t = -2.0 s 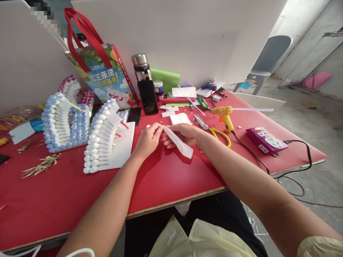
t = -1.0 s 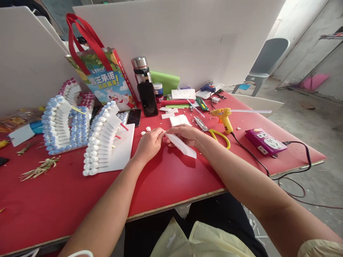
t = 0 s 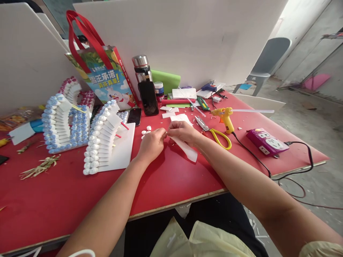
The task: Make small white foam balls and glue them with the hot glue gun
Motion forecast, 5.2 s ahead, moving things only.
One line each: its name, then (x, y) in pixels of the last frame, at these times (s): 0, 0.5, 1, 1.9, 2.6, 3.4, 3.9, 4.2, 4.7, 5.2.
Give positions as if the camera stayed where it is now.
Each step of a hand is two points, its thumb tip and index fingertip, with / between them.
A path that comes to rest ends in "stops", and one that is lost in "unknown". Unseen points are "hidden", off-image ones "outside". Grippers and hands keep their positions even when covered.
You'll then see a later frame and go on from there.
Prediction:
white tissue paper sheet: (185, 148) (184, 148) (183, 149) (184, 150) (181, 152) (182, 142) (176, 135) (175, 138) (173, 144) (174, 144)
left hand: (165, 134)/(164, 141) (163, 131)/(163, 137) (158, 137)/(163, 137) (166, 135)/(170, 137) (163, 133)/(167, 137) (162, 130)/(167, 132) (162, 130)/(166, 132) (161, 129)/(164, 132) (162, 130)/(167, 129) (164, 130)/(164, 130)
right hand: (168, 134)/(171, 133) (165, 131)/(169, 134) (167, 131)/(169, 136) (168, 135)/(170, 138) (169, 133)/(169, 137) (165, 128)/(164, 134) stops

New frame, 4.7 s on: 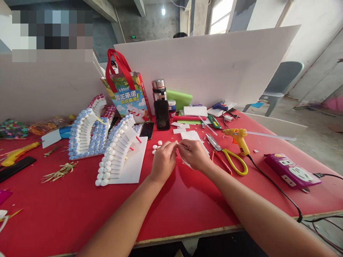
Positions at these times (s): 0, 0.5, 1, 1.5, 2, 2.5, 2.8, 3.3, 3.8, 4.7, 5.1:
white tissue paper sheet: (185, 162) (186, 162) (186, 161) (185, 160) (184, 158) (184, 160) (185, 156) (192, 153) (184, 157) (190, 157) (191, 158)
right hand: (179, 147)/(184, 155) (178, 147)/(181, 154) (178, 144)/(181, 152) (179, 144)/(184, 152) (178, 145)/(178, 152) (178, 142)/(182, 150) (180, 140)/(177, 145) (179, 141)/(181, 146) (179, 151)/(181, 152) (180, 140)/(180, 144) (176, 144)/(180, 150)

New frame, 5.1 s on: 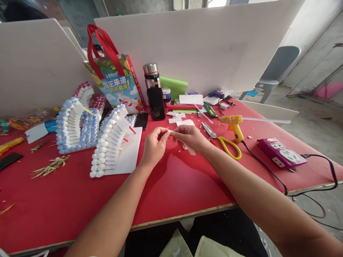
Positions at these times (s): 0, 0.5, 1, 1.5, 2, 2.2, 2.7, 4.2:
white tissue paper sheet: (186, 146) (172, 132) stops

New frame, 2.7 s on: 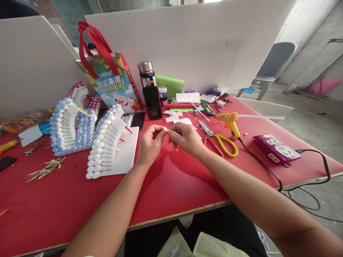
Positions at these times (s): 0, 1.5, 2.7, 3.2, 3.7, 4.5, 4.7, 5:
white tissue paper sheet: (171, 133) (169, 132) (180, 139) (170, 131) (168, 134) stops
left hand: (167, 130)/(164, 131) (167, 132)/(167, 131) (168, 132)/(168, 131) (169, 131)/(168, 131) (171, 136)/(167, 134) (173, 138)/(168, 137) (172, 135)/(168, 136) (173, 138)/(167, 137)
right hand: (167, 132)/(171, 138) (168, 133)/(172, 137) (170, 130)/(170, 135) (168, 133)/(173, 137) (171, 138)/(174, 142) (170, 138)/(174, 143) (171, 137)/(175, 142) (173, 138)/(175, 144)

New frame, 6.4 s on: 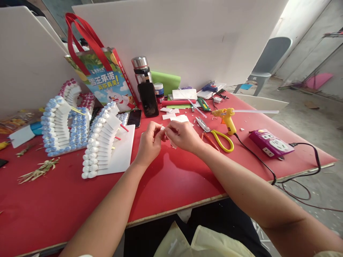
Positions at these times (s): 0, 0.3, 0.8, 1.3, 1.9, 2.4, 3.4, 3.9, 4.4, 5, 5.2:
white tissue paper sheet: (163, 128) (172, 134) (169, 130) (170, 128) (167, 131) (169, 131) (174, 137) (175, 136) (172, 134) (167, 129) (168, 131)
right hand: (168, 128)/(170, 135) (167, 122)/(164, 132) (162, 130)/(168, 137) (167, 130)/(169, 136) (168, 132)/(168, 138) (166, 133)/(166, 138) (165, 134)/(169, 137) (172, 120)/(163, 132) (165, 129)/(165, 134) (169, 132)/(172, 135) (170, 133)/(169, 135)

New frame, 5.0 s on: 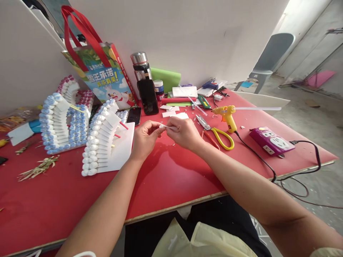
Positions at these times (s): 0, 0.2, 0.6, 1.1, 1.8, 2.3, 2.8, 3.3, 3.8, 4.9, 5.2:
right hand: (169, 129)/(172, 132) (170, 131)/(169, 133) (169, 132)/(168, 134) (167, 132)/(165, 135) (164, 122)/(168, 130) (167, 123)/(165, 129) (165, 128)/(167, 133) (167, 128)/(169, 131) (168, 130)/(170, 134) (167, 129)/(168, 131) (166, 129)/(166, 131)

